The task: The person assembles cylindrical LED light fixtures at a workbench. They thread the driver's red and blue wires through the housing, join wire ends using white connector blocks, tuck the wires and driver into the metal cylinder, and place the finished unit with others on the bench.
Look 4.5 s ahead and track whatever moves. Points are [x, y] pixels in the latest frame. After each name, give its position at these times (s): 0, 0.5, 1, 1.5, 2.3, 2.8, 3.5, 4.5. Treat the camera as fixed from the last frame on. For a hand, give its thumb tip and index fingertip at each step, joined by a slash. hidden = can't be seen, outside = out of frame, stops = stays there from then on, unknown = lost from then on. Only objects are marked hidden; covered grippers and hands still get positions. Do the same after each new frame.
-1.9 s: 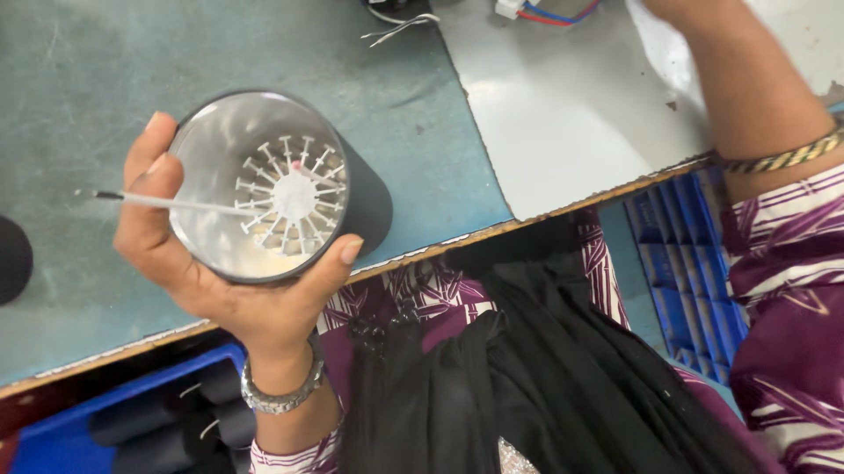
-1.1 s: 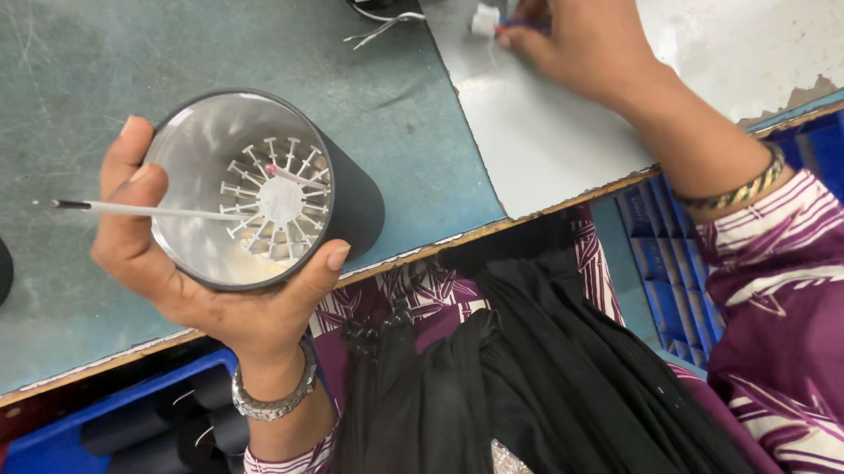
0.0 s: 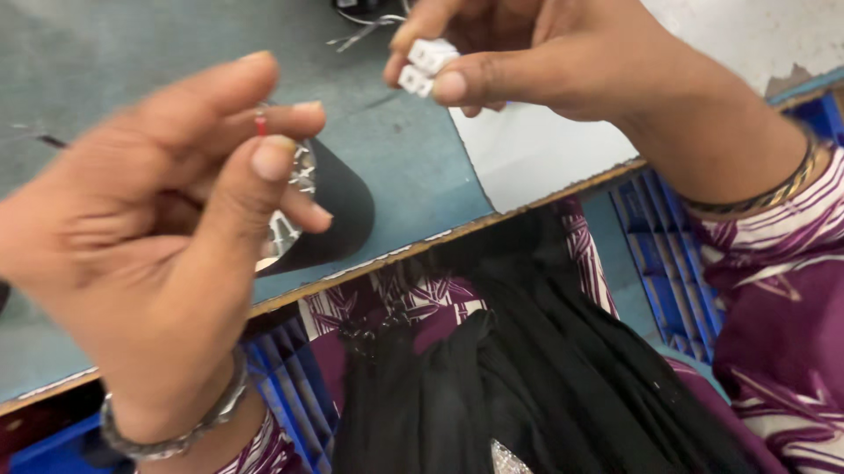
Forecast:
left hand: [277, 130]/[251, 82] [327, 172]/[314, 177] [327, 183]/[313, 187] [320, 182]/[303, 185] [332, 182]/[314, 200] [339, 184]/[328, 187] [356, 182]/[344, 181] [173, 91]/[191, 79]
right hand: [436, 88]/[410, 58] [390, 179]/[348, 128] [388, 199]/[338, 159] [397, 179]/[344, 138] [404, 173]/[363, 122] [412, 149]/[388, 53] [394, 157]/[370, 84] [353, 84]/[332, 64]

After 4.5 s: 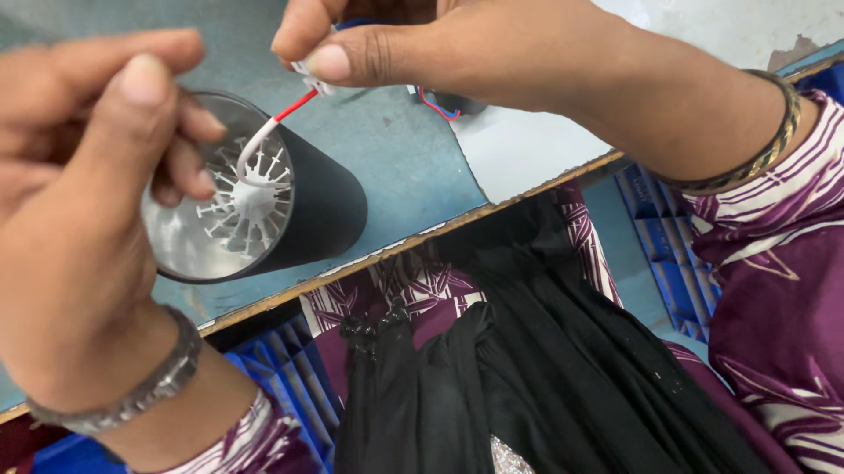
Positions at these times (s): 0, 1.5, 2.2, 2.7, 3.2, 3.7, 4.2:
round black LED driver with wires and white connector: [451, 101] [451, 101] [451, 101] [451, 101] [451, 101] [451, 101] [492, 81]
left hand: [146, 85]/[166, 74] [269, 79]/[263, 95] [261, 107]/[251, 121] [264, 104]/[259, 109] [280, 114]/[270, 129] [254, 80]/[247, 96] [226, 80]/[221, 62]
right hand: [327, 68]/[308, 50] [305, 55]/outside [289, 110]/[260, 47] [292, 115]/[246, 60] [304, 86]/[290, 37] [337, 41]/outside [497, 125]/[447, 69]

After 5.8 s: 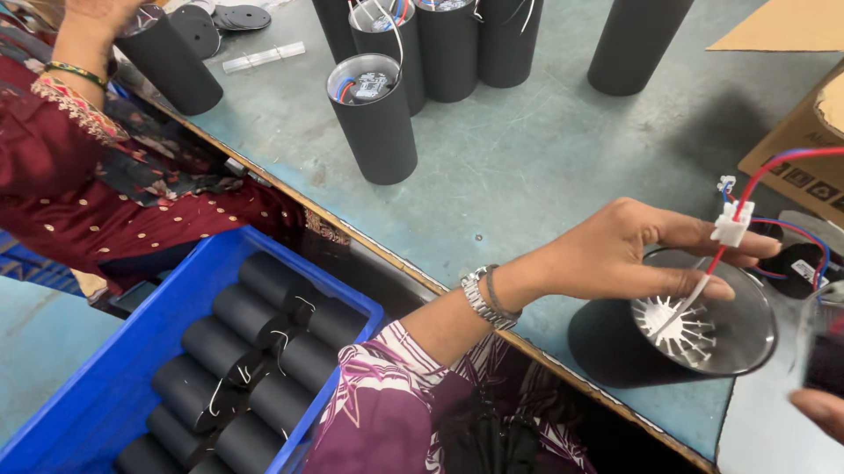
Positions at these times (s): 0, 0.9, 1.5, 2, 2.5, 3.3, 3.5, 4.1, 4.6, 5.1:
black cylindrical light housing: [673, 323] [655, 322] [676, 335] [684, 332] [674, 338] stops
round black LED driver with wires and white connector: hidden [689, 333] [700, 351] [698, 344] [667, 375] [673, 368] [664, 368] [659, 366] [659, 340] [659, 340]
left hand: [716, 299]/[748, 253] [639, 273]/[649, 248] [666, 289]/[670, 259] [662, 288]/[648, 264] [686, 300]/[676, 294] [566, 216]/[580, 225] [530, 210]/[545, 222] [468, 218]/[471, 258] [491, 233]/[504, 272] [506, 232]/[534, 273]

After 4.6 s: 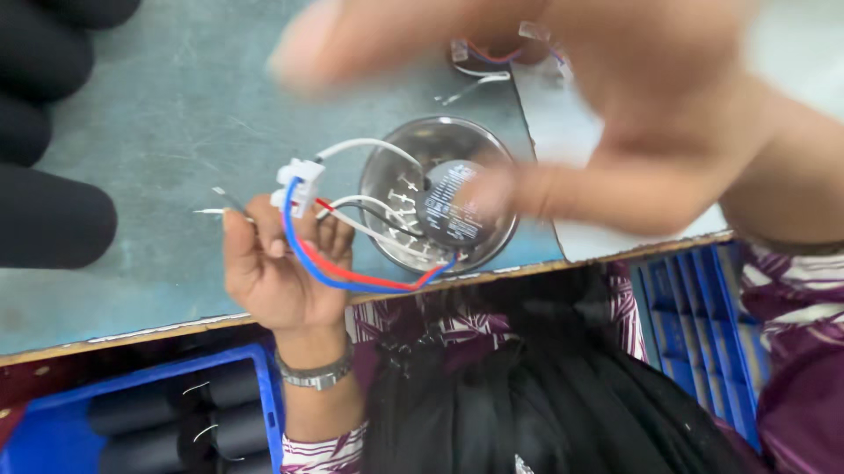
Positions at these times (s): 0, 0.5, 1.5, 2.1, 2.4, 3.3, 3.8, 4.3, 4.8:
black cylindrical light housing: [438, 198] [438, 198] [438, 198] [438, 198] [438, 198] [438, 198] [438, 198] [424, 189] [427, 161]
round black LED driver with wires and white connector: [455, 204] [455, 204] [455, 204] [455, 204] [455, 204] [445, 208] [443, 212] [398, 190] [402, 159]
left hand: [220, 220]/[271, 248] [234, 204]/[295, 228] [241, 224]/[299, 239] [219, 233]/[282, 253] [215, 234]/[278, 247] [242, 237]/[301, 254] [264, 232]/[317, 248] [290, 223]/[343, 232] [328, 216]/[374, 228]
right hand: [499, 201]/[428, 152] [364, 241]/[322, 195] [351, 214]/[318, 182] [447, 249]/[365, 185] [457, 220]/[412, 179] [436, 170]/[474, 155] [426, 184]/[429, 164] [455, 174]/[390, 152] [450, 158]/[391, 154]

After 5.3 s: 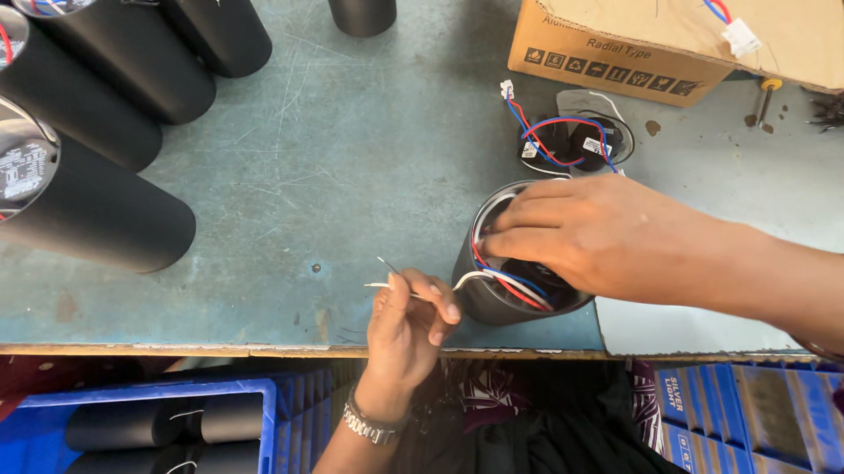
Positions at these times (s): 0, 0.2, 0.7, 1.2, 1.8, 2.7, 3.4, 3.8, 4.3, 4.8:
black cylindrical light housing: [522, 254] [516, 251] [524, 260] [524, 267] [522, 267] [514, 275] [505, 274] [502, 277] [498, 270] [487, 273]
round black LED driver with wires and white connector: [534, 266] [526, 251] [535, 260] [536, 272] [533, 269] hidden [521, 272] [510, 282] [503, 278] [497, 277]
left hand: [388, 277]/[427, 298] [372, 274]/[412, 278] [555, 322]/[454, 231] [543, 327]/[456, 237] [440, 285]/[477, 263] [433, 284]/[467, 265] [412, 296]/[440, 281] [403, 299]/[431, 281] [414, 301]/[443, 282] [525, 327]/[421, 258]
right hand: [544, 262]/[495, 243] [538, 292]/[495, 254] [513, 321]/[506, 255] [531, 306]/[504, 275] [543, 310]/[526, 305] [516, 303]/[524, 293] [522, 302]/[502, 292] [512, 311]/[492, 298] [490, 295]/[471, 278] [510, 299]/[488, 281]

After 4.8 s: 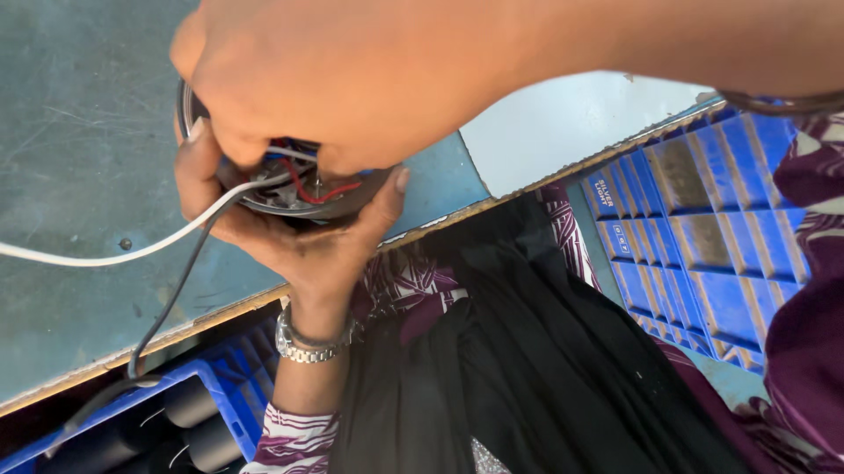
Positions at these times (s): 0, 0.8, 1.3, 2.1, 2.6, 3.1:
black cylindrical light housing: [290, 147] outside outside stops
round black LED driver with wires and white connector: [293, 147] outside outside stops
black cylindrical light housing: hidden hidden hidden outside [147, 94] [147, 94]
round black LED driver with wires and white connector: outside outside outside outside [435, 72] [415, 93]
left hand: [390, 194]/[198, 163] outside unknown
right hand: [313, 171]/[269, 159] [385, 17]/[359, 5] outside outside outside outside

